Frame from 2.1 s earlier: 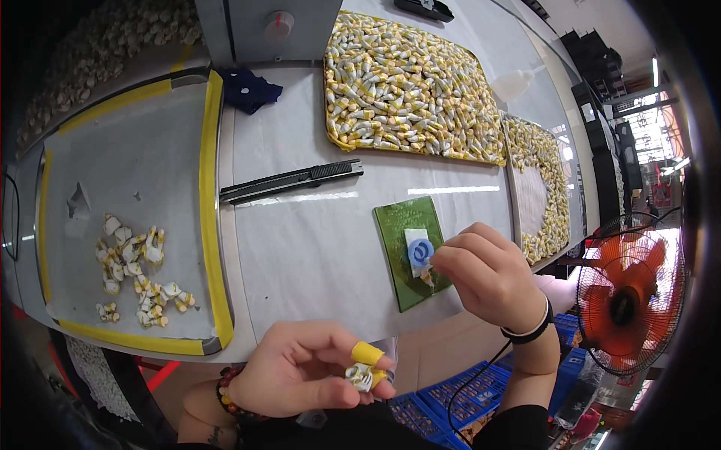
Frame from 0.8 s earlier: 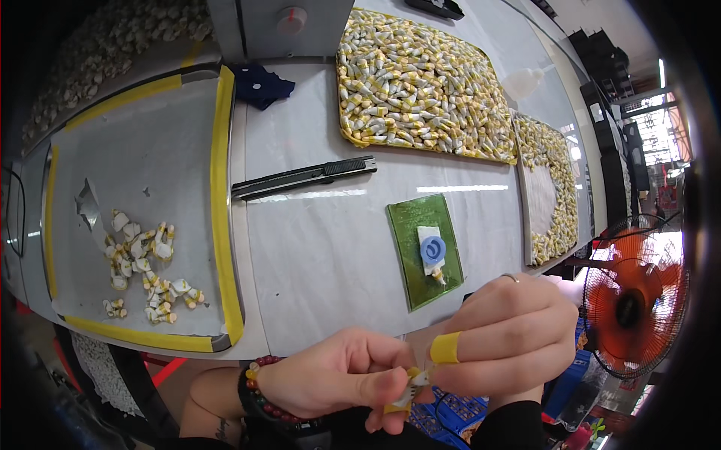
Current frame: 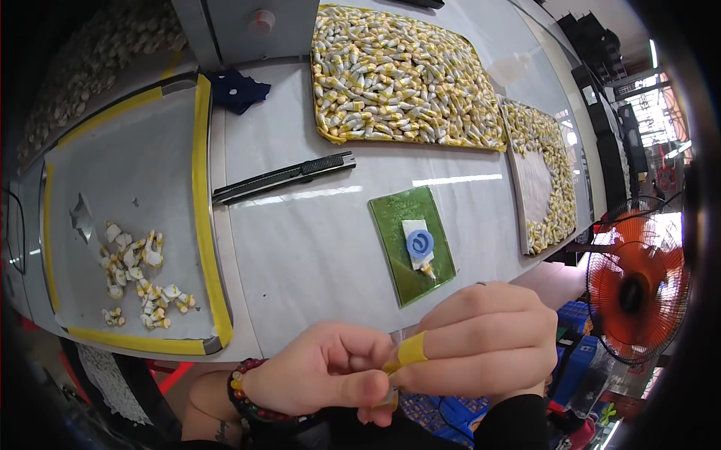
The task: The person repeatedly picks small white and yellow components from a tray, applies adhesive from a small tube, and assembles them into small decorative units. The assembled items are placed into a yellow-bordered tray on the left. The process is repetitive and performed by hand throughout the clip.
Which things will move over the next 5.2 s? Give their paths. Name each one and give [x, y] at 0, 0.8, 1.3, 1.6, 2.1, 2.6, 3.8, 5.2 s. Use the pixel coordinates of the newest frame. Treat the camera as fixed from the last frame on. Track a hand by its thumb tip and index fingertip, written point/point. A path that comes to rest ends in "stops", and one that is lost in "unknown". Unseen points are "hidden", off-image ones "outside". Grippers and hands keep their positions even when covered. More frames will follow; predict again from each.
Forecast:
white and yellow figurine body: [389, 395] [354, 396] [346, 409] [356, 404] [343, 401] [365, 396] [382, 394] hidden
small white and yellow limb piece: hidden [373, 410] [366, 423] [377, 418] [365, 414] [389, 404] [400, 401] hidden
small white and yellow limb piece: hidden hidden hidden hidden [425, 260] [430, 362] [399, 383] hidden
left hand: [372, 380]/[395, 382] [364, 419]/[369, 378] [353, 431]/[356, 385] [358, 428]/[371, 387] [347, 423]/[355, 380] [368, 410]/[374, 378] [384, 384]/[383, 364] [149, 81]/[154, 43]
right hand: [411, 375]/[408, 371] [572, 176]/[577, 165] [556, 183]/[559, 182] [494, 241]/[488, 230] [448, 268]/[445, 255] [427, 352]/[445, 351] [389, 374]/[406, 381] [403, 371]/[413, 369]

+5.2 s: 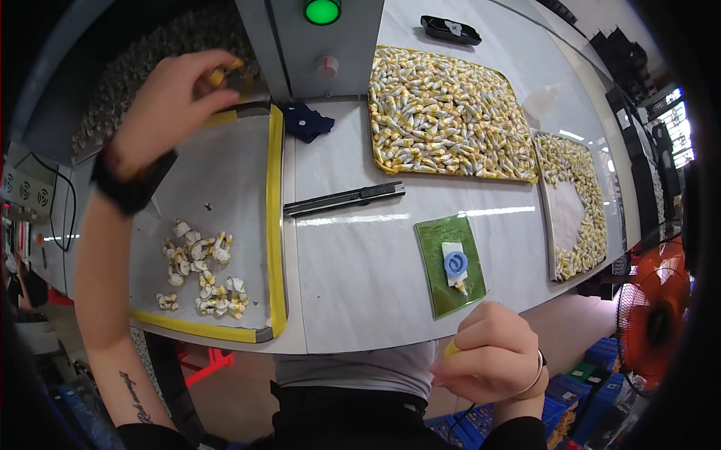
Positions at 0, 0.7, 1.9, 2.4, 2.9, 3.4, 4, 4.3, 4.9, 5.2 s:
white and yellow figurine body: hidden hidden [231, 94] [199, 84] [331, 398] [408, 383] [414, 387] [418, 388] [417, 383] [420, 382]
small white and yellow limb piece: hidden hidden [516, 244] [459, 275] [459, 281] [419, 376] [425, 374] [428, 374] [433, 373] [429, 388]
left hand: [223, 107]/[225, 73] [204, 89]/[210, 63] [232, 100]/[229, 83] [188, 94]/[197, 88] [312, 408]/[348, 389] [392, 361]/[411, 381] [405, 366]/[421, 383] [406, 363]/[423, 383] [403, 364]/[416, 389] [417, 404]/[425, 369]
right hand: [427, 373]/[435, 369] [538, 252]/[545, 244] [532, 246]/[524, 231] [480, 280]/[476, 269] [479, 288]/[474, 281] [433, 371]/[428, 374] [431, 371]/[429, 370] [435, 372]/[430, 370] [441, 366]/[443, 367] [450, 389]/[441, 390]

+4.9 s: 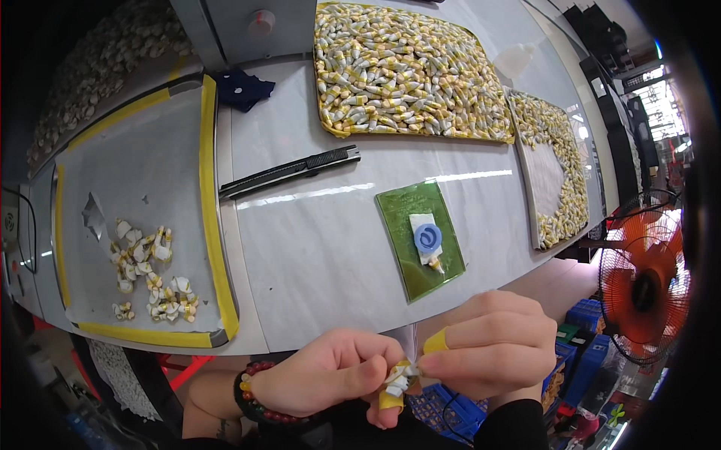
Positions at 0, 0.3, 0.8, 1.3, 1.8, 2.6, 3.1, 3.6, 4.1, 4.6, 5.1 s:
white and yellow figurine body: [398, 380] [402, 377] [377, 385] [338, 394] [339, 397] [336, 400] [365, 397] [372, 404] [377, 395] [373, 380] [370, 393]
small white and yellow limb piece: [416, 370] [413, 388] [396, 397] [354, 408] [359, 415] [358, 416] [387, 409] [391, 412] [399, 405] [381, 396] [380, 412]
small white and yellow limb piece: hidden hidden hidden hidden hidden [435, 259] [390, 387] [388, 393] [393, 385] [376, 378] [376, 394]
left hand: [378, 361]/[398, 385] [401, 404]/[405, 361] [395, 410]/[391, 367] [343, 436]/[354, 368] [341, 433]/[345, 374] [341, 426]/[351, 375] [375, 413]/[377, 379] [378, 410]/[367, 389] [386, 398]/[391, 373] [367, 399]/[369, 366] [366, 408]/[367, 381]
right hand: [423, 360]/[427, 364] [438, 387]/[427, 390] [474, 384]/[477, 379] [560, 175]/[563, 166] [506, 238]/[503, 223] [459, 267]/[451, 252] [399, 381]/[412, 382] [401, 397]/[408, 389] [397, 390]/[404, 386] [401, 388]/[397, 375] [381, 404]/[389, 388]

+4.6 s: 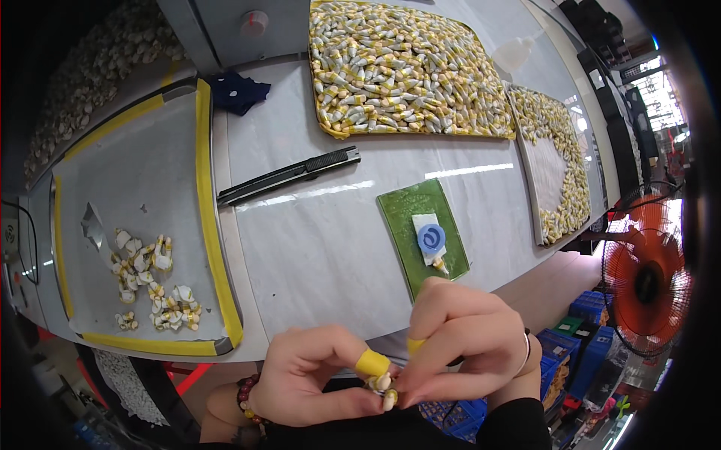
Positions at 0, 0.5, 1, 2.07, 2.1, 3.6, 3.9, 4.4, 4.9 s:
small white and yellow limb piece: [390, 400] [389, 416] [392, 412] hidden hidden hidden hidden hidden hidden
small white and yellow limb piece: [384, 382] [384, 398] [387, 394] hidden hidden hidden hidden hidden hidden
white and yellow figurine body: hidden hidden hidden hidden hidden hidden [354, 430] [341, 388] [361, 384]
small white and yellow limb piece: hidden hidden hidden hidden hidden hidden hidden [499, 164] [442, 253]
left hand: [376, 404]/[376, 372] [375, 413]/[375, 386] [374, 418]/[373, 379] [193, 374]/[158, 333] [165, 337]/[137, 291] outside outside/[370, 423] [321, 413]/[358, 368] [340, 401]/[372, 368]
right hand: [409, 393]/[405, 381] [389, 409]/[397, 393] [401, 411]/[404, 391] [413, 403]/[426, 383] [418, 393]/[433, 371] [474, 132]/[481, 122] [476, 125]/[479, 113] [499, 170]/[495, 147] [472, 261]/[459, 242]

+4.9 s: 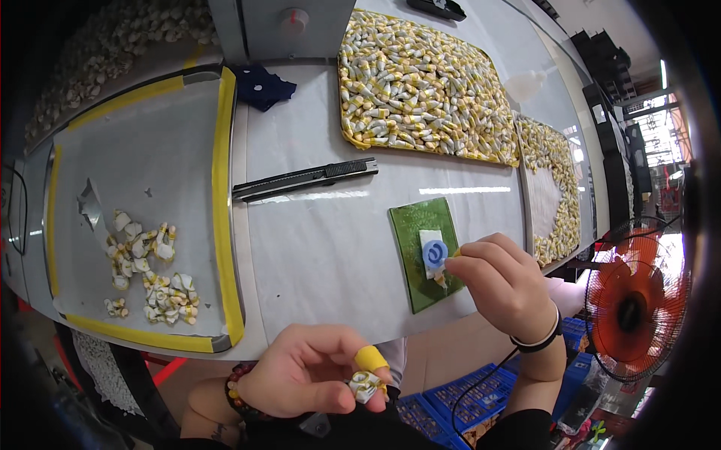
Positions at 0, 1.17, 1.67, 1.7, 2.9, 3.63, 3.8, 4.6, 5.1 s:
white and yellow figurine body: [364, 386] [388, 399] [393, 393] [391, 396] [353, 397] [349, 398] [358, 400] [359, 394] [375, 400]
small white and yellow limb piece: [440, 267] hidden [414, 404] [412, 405] [371, 412] [368, 414] [378, 416] [382, 405] [397, 407]
small white and yellow limb piece: hidden hidden hidden hidden hidden [546, 191] [503, 244] [433, 278] [395, 390]
left hand: [347, 401]/[372, 372] [377, 389]/[394, 388] [390, 415]/[392, 376] [392, 413]/[394, 376] [363, 419]/[359, 380] [354, 420]/[359, 378] [360, 425]/[364, 381] [368, 426]/[357, 382] [382, 412]/[367, 385]
right hand: [468, 277]/[458, 258] [421, 388]/[404, 382] [430, 393]/[428, 392] [430, 395]/[429, 395] [551, 183]/[554, 179] [555, 193]/[548, 185] [510, 243]/[510, 230] [451, 298]/[450, 284] [403, 390]/[416, 387]

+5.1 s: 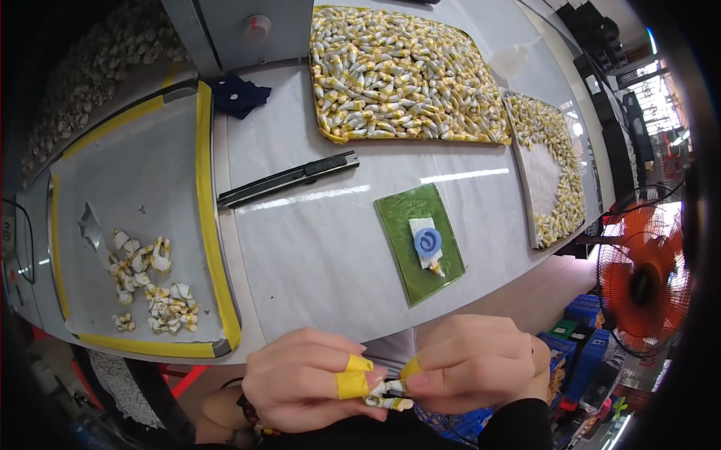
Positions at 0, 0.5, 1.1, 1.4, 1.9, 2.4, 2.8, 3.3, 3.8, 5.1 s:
white and yellow figurine body: [374, 397] [377, 403] [379, 406] [359, 394] [374, 394] hidden hidden hidden hidden hidden
small white and yellow limb piece: [398, 404] [398, 410] [401, 415] [374, 414] [390, 417] hidden hidden hidden hidden hidden
small white and yellow limb piece: [392, 387] [389, 392] [394, 396] [383, 399] [385, 404] hidden hidden hidden hidden hidden
left hand: [384, 409]/[364, 382] [379, 406]/[365, 388] [389, 409]/[375, 386] [379, 408]/[361, 372] [379, 419]/[385, 387] [122, 113]/[122, 71] [124, 85]/[123, 67] [137, 86]/[140, 68] [137, 80]/[128, 59] [356, 414]/[385, 379]
right hand: [402, 386]/[412, 383] [397, 390]/[413, 387] [401, 394]/[413, 390] [399, 404]/[404, 395] [387, 403]/[387, 393] [437, 361]/[448, 349] [482, 330]/[491, 324] [490, 316]/[501, 311] [497, 310]/[508, 305] [463, 257]/[457, 246]

